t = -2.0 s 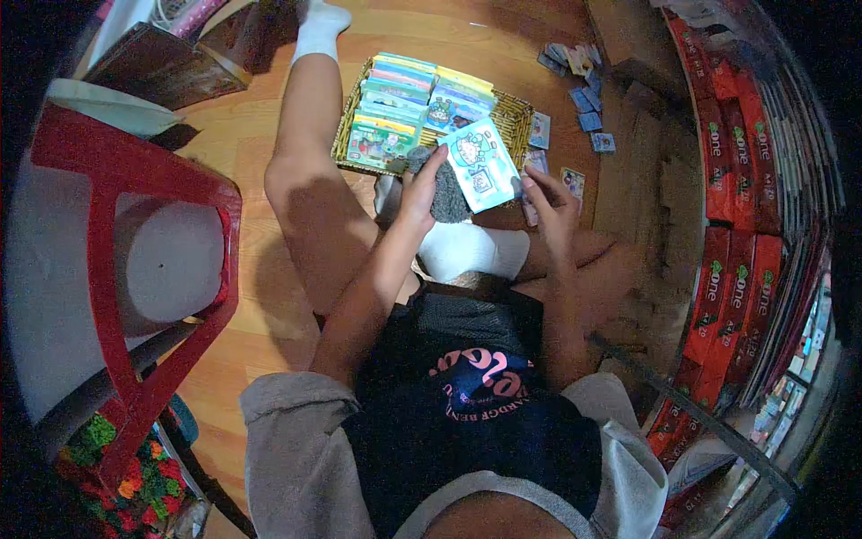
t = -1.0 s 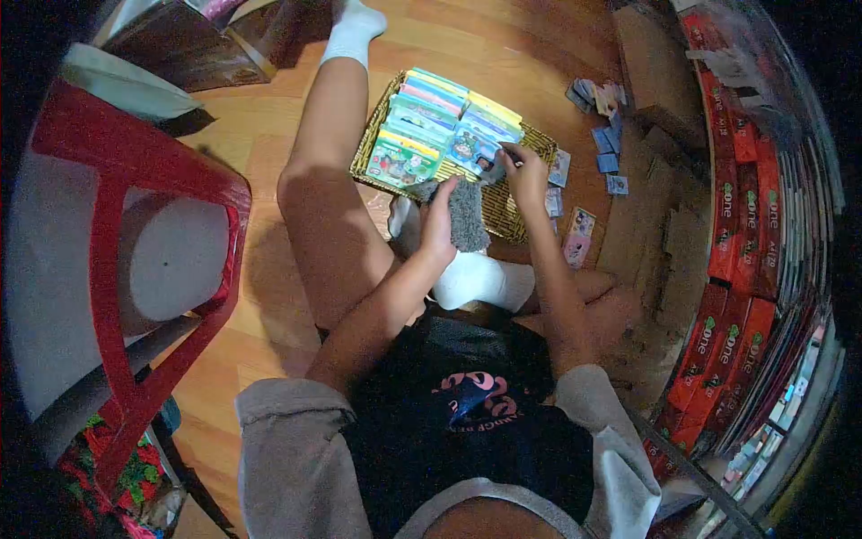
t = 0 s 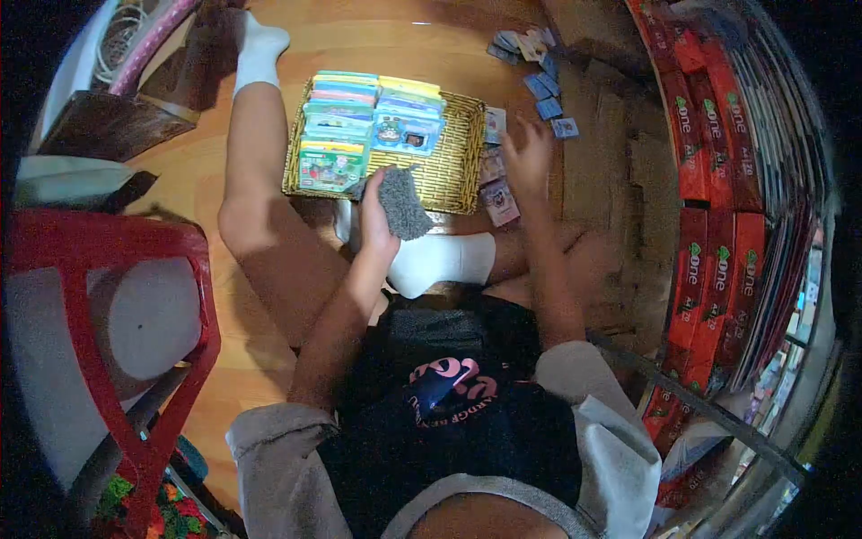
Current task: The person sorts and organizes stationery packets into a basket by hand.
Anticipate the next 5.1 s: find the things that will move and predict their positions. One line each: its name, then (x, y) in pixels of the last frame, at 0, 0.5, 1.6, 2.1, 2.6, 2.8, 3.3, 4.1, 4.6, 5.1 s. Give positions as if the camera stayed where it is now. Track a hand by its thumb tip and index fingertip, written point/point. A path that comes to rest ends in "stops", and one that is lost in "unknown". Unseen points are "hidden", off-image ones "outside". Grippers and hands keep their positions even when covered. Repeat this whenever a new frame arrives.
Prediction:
left hand: (380, 172)/(394, 167) (385, 176)/(400, 175) (381, 176)/(399, 174) (384, 176)/(403, 177) (388, 175)/(409, 177) (387, 175)/(408, 177) (384, 175)/(406, 176) (378, 178)/(398, 177) (382, 176)/(397, 176) (385, 176)/(404, 174)
right hand: (502, 137)/(517, 120) (471, 381)/(369, 380) (607, 377)/(315, 390) (580, 448)/(293, 412) (532, 509)/(250, 453) outside/(234, 500) outside/(193, 529) (493, 276)/(387, 221) (519, 215)/(539, 219) (515, 206)/(536, 198)

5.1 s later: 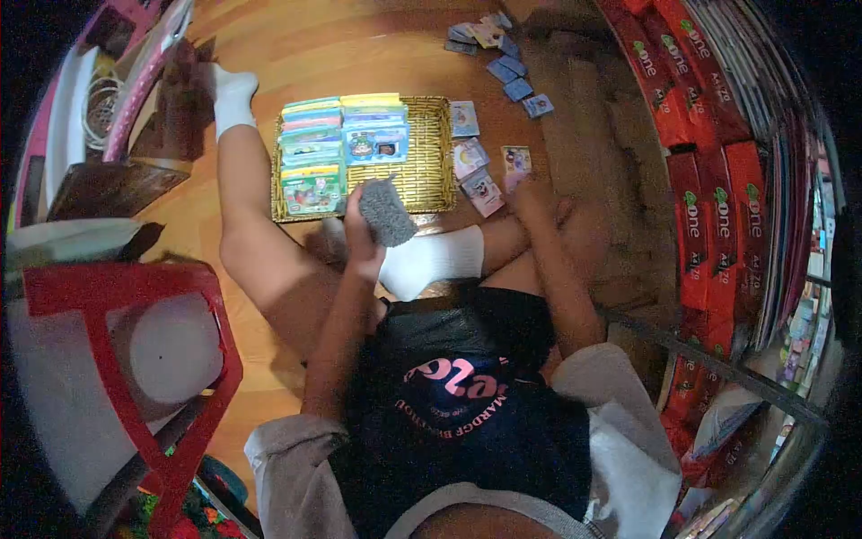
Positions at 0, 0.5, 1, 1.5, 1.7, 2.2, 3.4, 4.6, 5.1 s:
small pink packet: (519, 185) (462, 168) (409, 169) (385, 189) (429, 164) (485, 131) (421, 101) stops
left hand: (357, 188)/(376, 183) (353, 189)/(372, 181) (380, 185)/(394, 180) (363, 183)/(383, 176) (371, 186)/(390, 179) (367, 187)/(382, 181) (367, 178)/(385, 172) stops
right hand: (500, 194)/(521, 181) (460, 188)/(468, 160) (412, 186)/(430, 149) (395, 212)/(401, 169) (433, 182)/(449, 145) (470, 140)/(496, 115) (429, 101)/(439, 87) (462, 59)/(472, 46) (477, 42)/(486, 30)

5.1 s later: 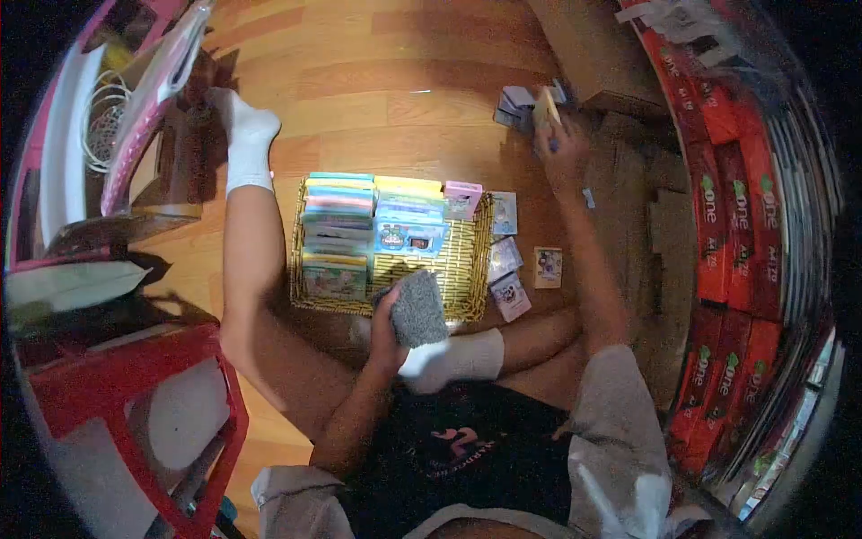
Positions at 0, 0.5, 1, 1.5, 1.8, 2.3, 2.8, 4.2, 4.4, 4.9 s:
gray cleaning cloth: (418, 309) (423, 319) (432, 328) (411, 323) (400, 321) (423, 302) (407, 324) (371, 308) (369, 309) (378, 308)
large yellow packet: (545, 115) (503, 266) (446, 371) (437, 340) (434, 340) (423, 343) (423, 328) (417, 242) (410, 240) (408, 241)
left hand: (394, 289)/(416, 281) (399, 302)/(415, 290) (397, 333)/(417, 323) (422, 327)/(448, 322) (368, 310)/(407, 293) (391, 306)/(435, 303) (385, 308)/(419, 295) (327, 307)/(342, 285) (328, 307)/(343, 283) (336, 303)/(352, 282)
right hand: (537, 132)/(548, 117) (553, 276)/(556, 257) (421, 391)/(410, 374) (420, 359)/(414, 333) (425, 363)/(425, 334) (452, 327)/(446, 312) (409, 354)/(429, 308) (413, 276)/(453, 243) (399, 270)/(437, 235) (411, 256)/(437, 223)

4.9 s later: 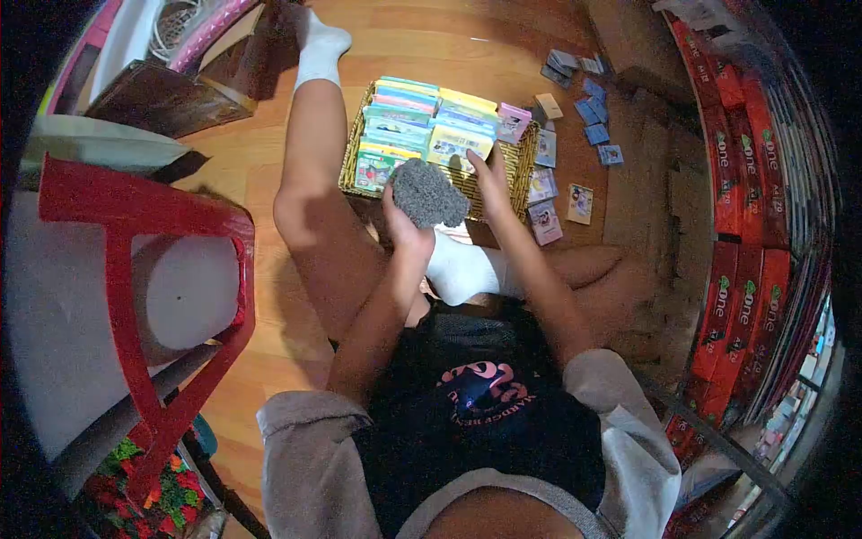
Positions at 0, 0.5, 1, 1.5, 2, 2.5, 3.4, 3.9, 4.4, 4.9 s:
gray cleaning cloth: (428, 194) (436, 197) (436, 199) (433, 198) (484, 214) (466, 189) (483, 191) (466, 196) (426, 180) (420, 182)
small yellow cartoon packet: (579, 203) (579, 203) (579, 203) (579, 198) (580, 193) (474, 213) (475, 214) (532, 148) (510, 140) (505, 137)
left hand: (389, 183)/(408, 166) (395, 184)/(421, 168) (396, 186)/(417, 171) (394, 184)/(418, 172) (484, 211)/(483, 194) (433, 183)/(470, 182) (451, 187)/(477, 191) (446, 178)/(463, 172) (396, 171)/(415, 156) (391, 175)/(410, 158)
right hand: (467, 151)/(489, 137) (486, 135)/(497, 127) (488, 131)/(497, 125) (580, 141)/(582, 139) (565, 196)/(585, 188) (474, 241)/(482, 207) (480, 245)/(485, 215) (545, 169)/(542, 133) (535, 151)/(509, 123) (525, 138)/(497, 119)

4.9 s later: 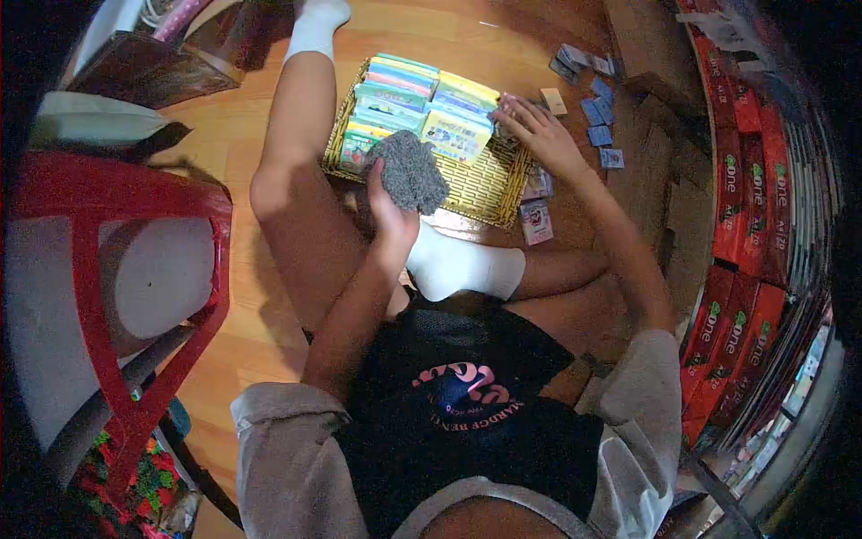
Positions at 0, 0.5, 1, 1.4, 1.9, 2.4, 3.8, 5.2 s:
gray cleaning cloth: (409, 171) (413, 175) (423, 179) (434, 183) (440, 192) (451, 194) (453, 197) (446, 180)
small light blue cartoon packet: (546, 144) (546, 144) (546, 144) (546, 144) (548, 139) (546, 187) (484, 198) (487, 206)
small tan packet: (554, 101) (554, 101) (554, 101) (572, 119) (578, 128) stops
left hand: (378, 161)/(400, 144) (382, 163)/(401, 149) (394, 164)/(415, 152) (406, 167)/(425, 156) (416, 177)/(430, 171) (427, 173)/(445, 166) (437, 171)/(468, 167) (437, 175)/(456, 167)
right hand: (527, 133)/(500, 110) (527, 131)/(535, 116) (548, 110)/(563, 105) (562, 119)/(576, 119) (534, 153)/(550, 151) (564, 196)/(561, 183) (477, 231)/(509, 191) (493, 218)/(506, 194)

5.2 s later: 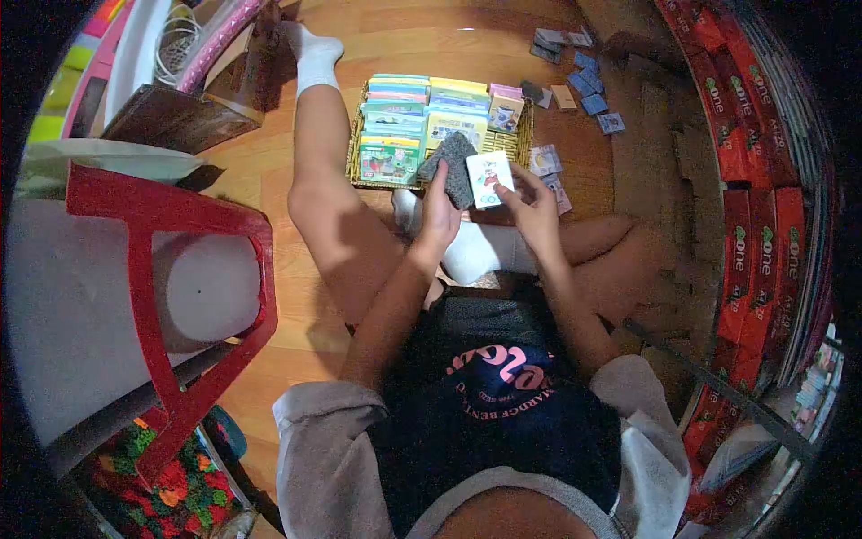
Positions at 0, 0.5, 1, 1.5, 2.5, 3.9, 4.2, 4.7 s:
gray cleaning cloth: (451, 166) (480, 184) (467, 174) (466, 172) (478, 181) (503, 196) (497, 197) (478, 198)
small light blue cartoon packet: (490, 179) (518, 151) (505, 172) (530, 166) (526, 178) (512, 177) (521, 183) hidden
left hand: (441, 162)/(458, 153) (463, 170)/(472, 162) (453, 163)/(471, 158) (444, 160)/(459, 153) (479, 179)/(483, 164) (509, 203)/(486, 151) (500, 196)/(475, 159) (475, 173)/(477, 167)
right hand: (498, 188)/(507, 167) (520, 164)/(538, 139) (511, 185)/(524, 158) (546, 168)/(576, 137) (538, 174)/(549, 144) (531, 191)/(537, 168) (523, 194)/(521, 177) (502, 198)/(497, 181)

